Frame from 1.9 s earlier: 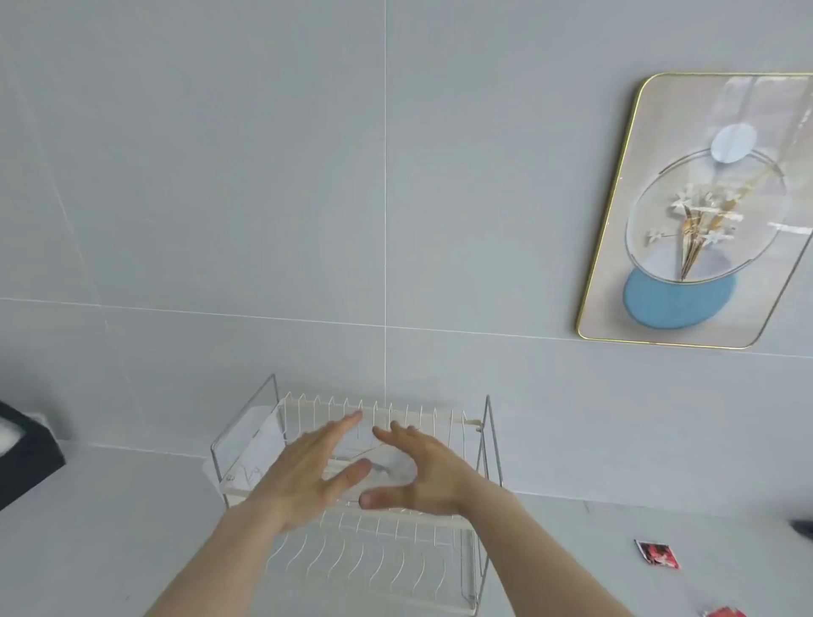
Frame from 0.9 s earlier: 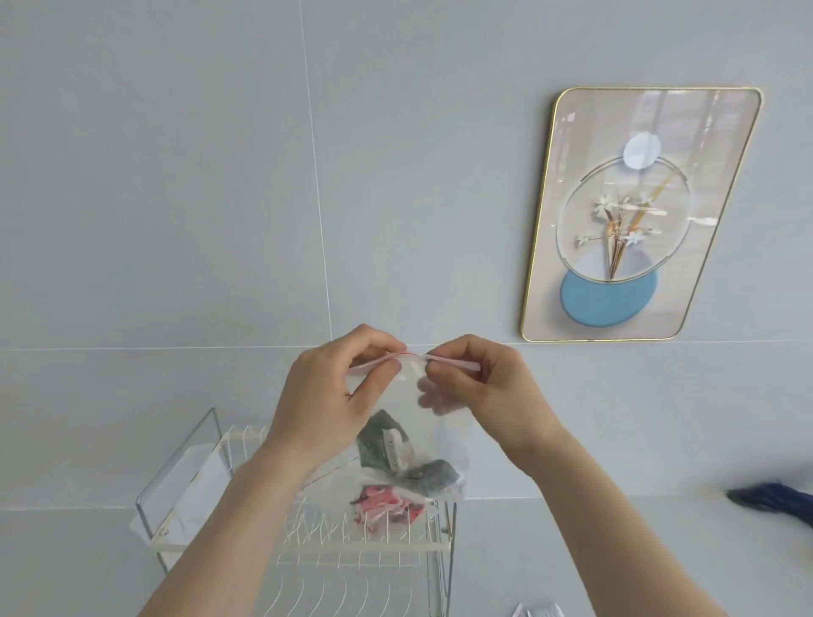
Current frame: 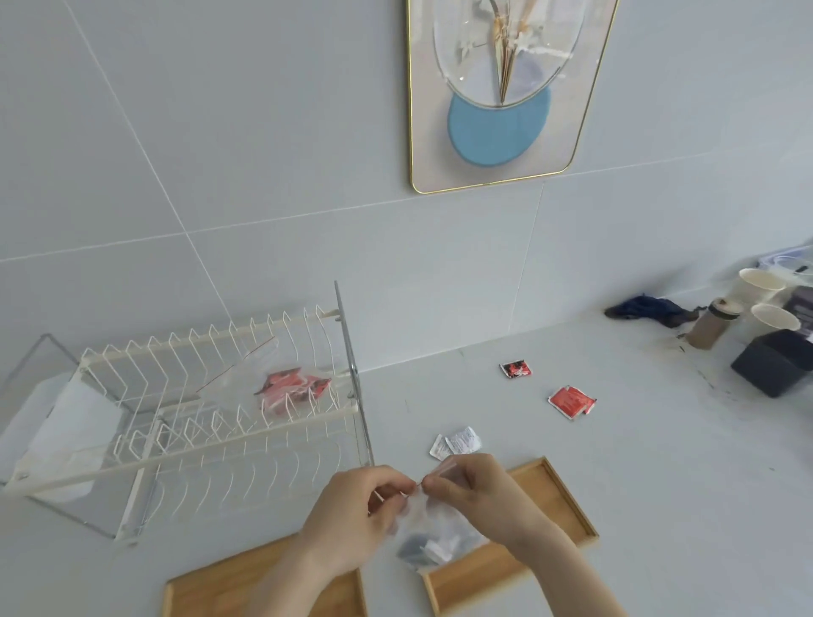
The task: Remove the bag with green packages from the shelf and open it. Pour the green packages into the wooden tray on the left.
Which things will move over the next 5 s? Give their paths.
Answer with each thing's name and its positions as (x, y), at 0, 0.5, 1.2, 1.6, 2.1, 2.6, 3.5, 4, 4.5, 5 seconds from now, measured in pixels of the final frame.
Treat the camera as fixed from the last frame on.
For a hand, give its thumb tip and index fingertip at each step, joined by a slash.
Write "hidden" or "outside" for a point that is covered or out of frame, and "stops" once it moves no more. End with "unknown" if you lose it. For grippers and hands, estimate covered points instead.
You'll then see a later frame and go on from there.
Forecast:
clear zip bag for green packets: (434, 532) (403, 542) (414, 529) (414, 532) (407, 515) (422, 517) (289, 548) (279, 569) (270, 569) (270, 571)
bunch of green and white packets: (428, 550) hidden hidden hidden (413, 512) (392, 539) (361, 536) (329, 560) (318, 568) (317, 570)
left hand: (399, 496)/(418, 497) (403, 522)/(411, 526) (422, 500)/(415, 493) (413, 513)/(416, 508) (352, 501)/(367, 484) (410, 563)/(409, 531) (279, 552)/(227, 492) (239, 568)/(250, 565) (220, 569)/(231, 562) (222, 573)/(235, 566)
right hand: (424, 483)/(426, 496) (410, 513)/(413, 520) (418, 497)/(408, 508) (424, 510)/(414, 521) (444, 494)/(447, 508) (437, 441)/(436, 455) (350, 547)/(348, 537) (317, 556)/(329, 558) (320, 534)/(317, 539) (305, 540)/(299, 537)

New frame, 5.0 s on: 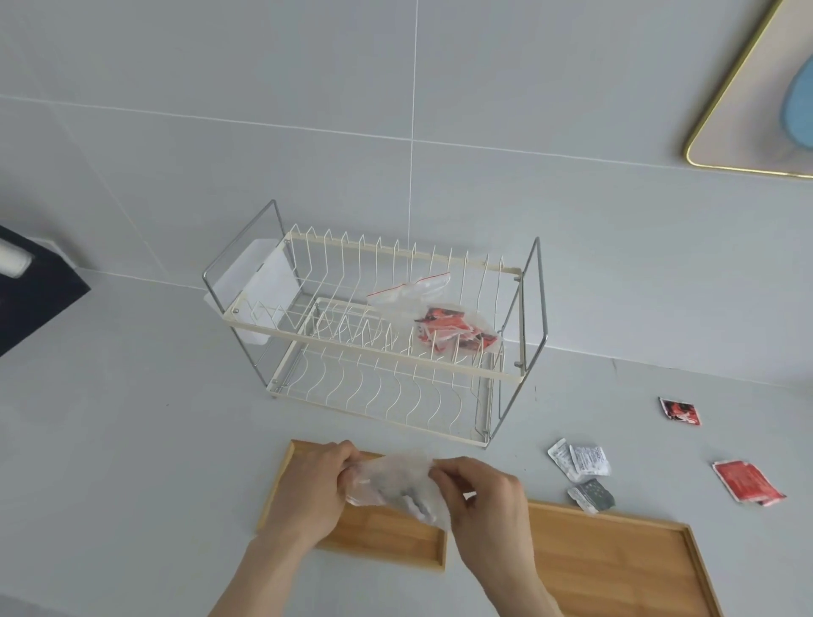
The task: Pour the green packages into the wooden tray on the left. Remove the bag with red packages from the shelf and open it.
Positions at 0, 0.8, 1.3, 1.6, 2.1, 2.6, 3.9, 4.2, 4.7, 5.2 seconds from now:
clear zip bag for green packets: (398, 489) (401, 476) (395, 484) (398, 469) (383, 501) (281, 494) (100, 471) stops
bunch of green and white packets: (406, 497) (408, 489) (366, 513) (357, 504) stops
left hand: (348, 462)/(359, 462) (352, 456)/(360, 458) (347, 454)/(354, 459) (351, 457)/(354, 451) (340, 494)/(342, 469) (226, 487)/(220, 464) (171, 439)/(183, 422) (274, 368)/(289, 355) (401, 292)/(402, 275) (401, 278)/(411, 279)
right hand: (433, 477)/(429, 473) (449, 449)/(443, 455) (447, 443)/(440, 448) (455, 441)/(449, 444) (454, 451)/(445, 455) (353, 493)/(354, 487) (232, 471)/(256, 461) (349, 377)/(356, 372) (435, 296)/(454, 277) (457, 307)/(465, 287)

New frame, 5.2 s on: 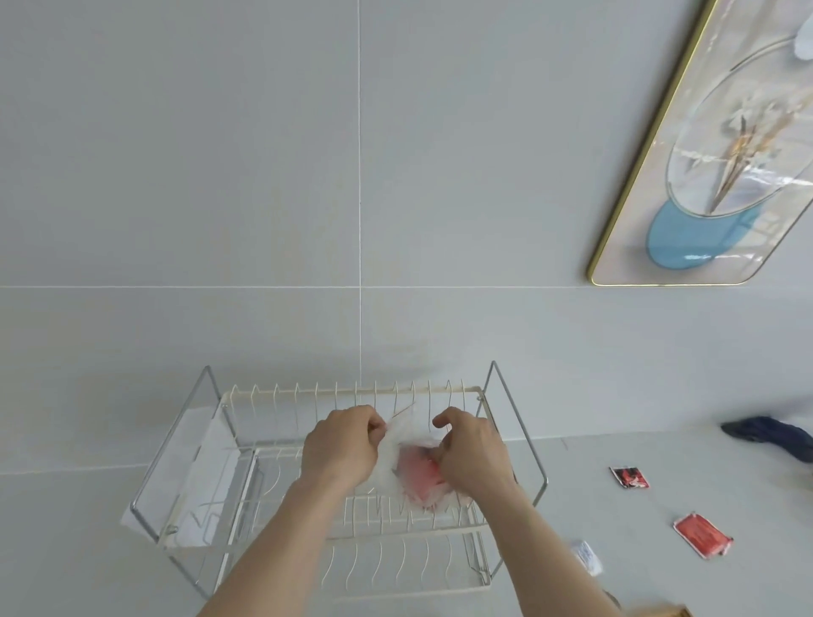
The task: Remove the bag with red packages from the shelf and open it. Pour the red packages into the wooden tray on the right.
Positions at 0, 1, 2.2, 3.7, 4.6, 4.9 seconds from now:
clear zip bag for red packets: (406, 458) (281, 600) outside (469, 616) outside outside
bunch of red packets: (422, 475) outside outside outside outside outside
left hand: (371, 427)/(381, 425) (314, 487)/(317, 515) outside outside outside/(672, 610) outside
right hand: (437, 447)/(437, 420) (325, 476)/(307, 500) outside outside outside outside

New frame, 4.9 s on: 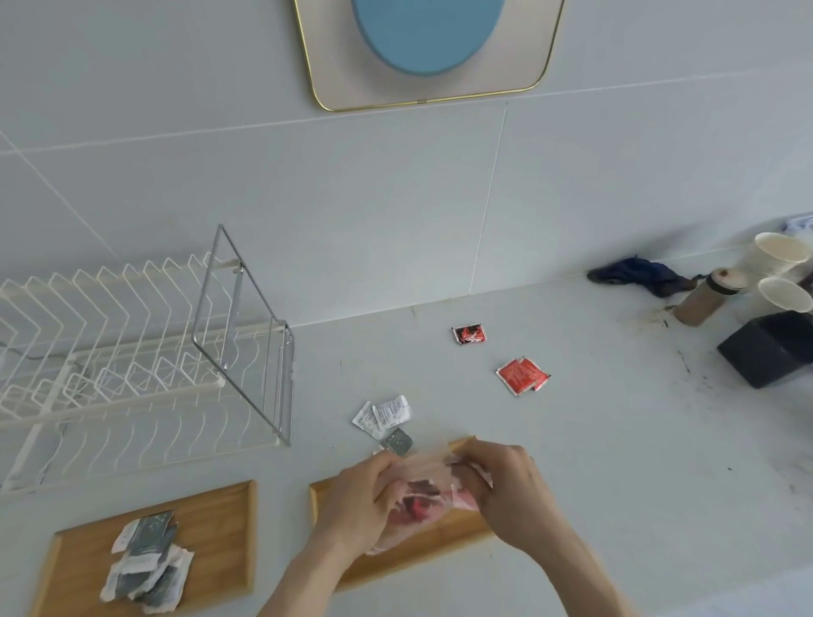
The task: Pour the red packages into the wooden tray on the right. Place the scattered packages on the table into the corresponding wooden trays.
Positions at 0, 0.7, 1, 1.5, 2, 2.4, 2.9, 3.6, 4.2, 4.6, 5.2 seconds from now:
clear zip bag for red packets: (426, 496) (430, 480) (439, 485) (446, 478) (444, 457) (420, 465) (282, 514) outside outside outside outside
bunch of red packets: (423, 502) (399, 507) (415, 502) (427, 497) (416, 510) stops
left hand: (402, 481)/(407, 470) (401, 465)/(406, 471) (397, 475)/(401, 474) (398, 470)/(402, 476) (421, 471)/(405, 441) (404, 478)/(403, 447) (245, 513)/(231, 489) outside outside outside outside
right hand: (461, 464)/(448, 467) (473, 483)/(459, 471) (480, 455)/(468, 453) (489, 437)/(478, 432) (505, 414)/(496, 409) (504, 405)/(489, 403) (377, 444)/(373, 464) (84, 583)/(87, 578) outside outside (60, 566)/(96, 488)

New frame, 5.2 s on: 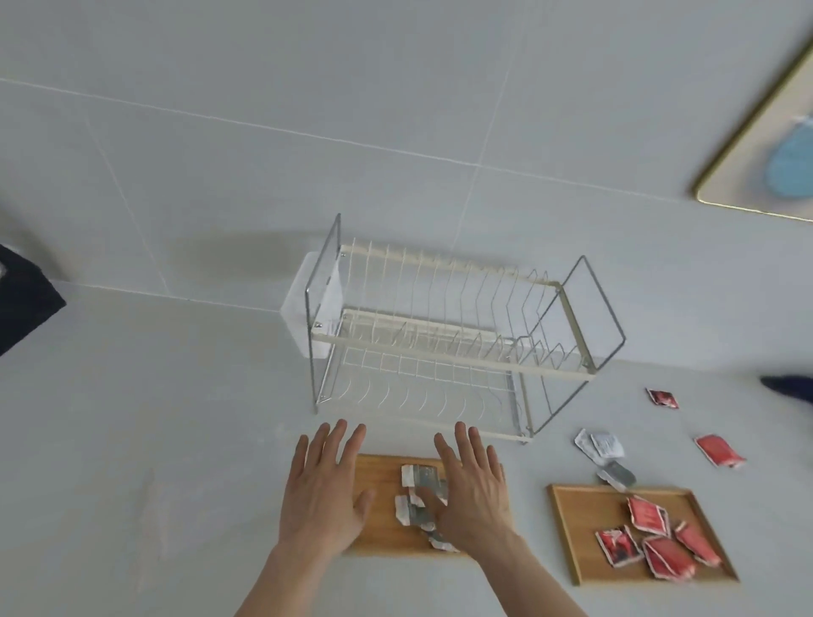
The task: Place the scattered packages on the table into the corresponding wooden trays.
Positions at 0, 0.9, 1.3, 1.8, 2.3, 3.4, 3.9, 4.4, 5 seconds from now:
white-backed packet: (587, 445) (587, 445) (594, 453) (576, 460) (584, 445) (423, 492) stops
small bunch of white and green packets: (611, 458) (611, 458) (610, 453) (595, 461) (621, 458) (458, 492) stops
left hand: (376, 481)/(361, 419) (613, 465)/(612, 424) (597, 453)/(610, 422) (585, 471)/(593, 453) (590, 440)/(592, 442) (409, 483)/(401, 469) (501, 480)/(497, 441) (665, 476)/(658, 444) (697, 426)/(684, 405)
right hand: (421, 481)/(439, 428) (624, 484)/(620, 464) (642, 485)/(619, 470) (611, 457)/(605, 447) (632, 447)/(638, 433) (486, 491)/(487, 465) (546, 500)/(554, 462) (704, 500)/(699, 478) (720, 455)/(729, 439)

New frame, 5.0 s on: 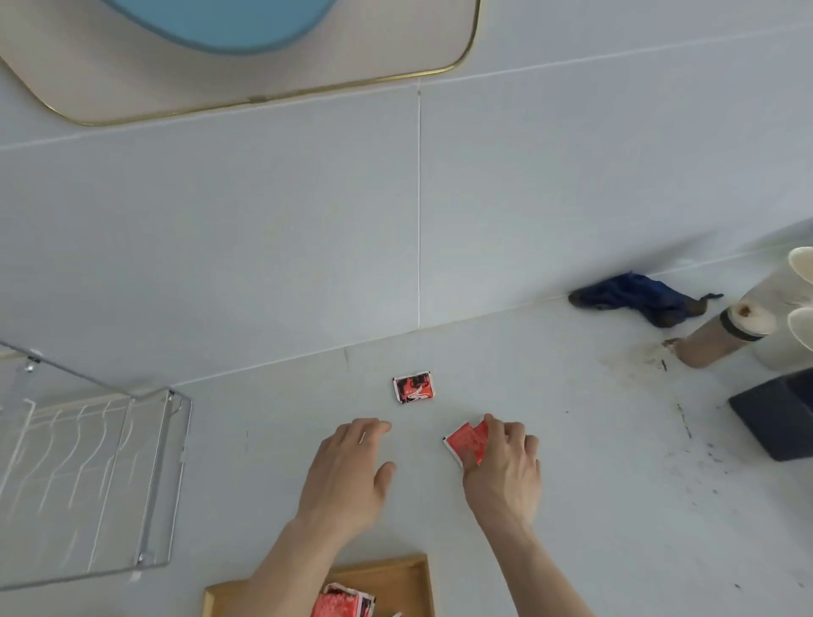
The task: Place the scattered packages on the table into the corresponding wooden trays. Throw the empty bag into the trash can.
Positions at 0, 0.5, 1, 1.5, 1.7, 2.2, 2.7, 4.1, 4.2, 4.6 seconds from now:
red and black packet: (413, 387) (414, 416) (351, 502) outside outside outside hidden hidden hidden hidden
pair of red packets: (467, 443) (472, 446) (448, 514) outside (377, 615) outside outside hidden hidden hidden
left hand: (392, 456)/(391, 416) (405, 436)/(414, 416) (349, 506)/(343, 493) outside/(318, 616) outside/(324, 616) outside/(304, 610) outside outside outside outside
right hand: (467, 457)/(486, 424) (470, 447)/(488, 427) (448, 513)/(453, 487) outside/(390, 608) outside outside outside outside outside outside

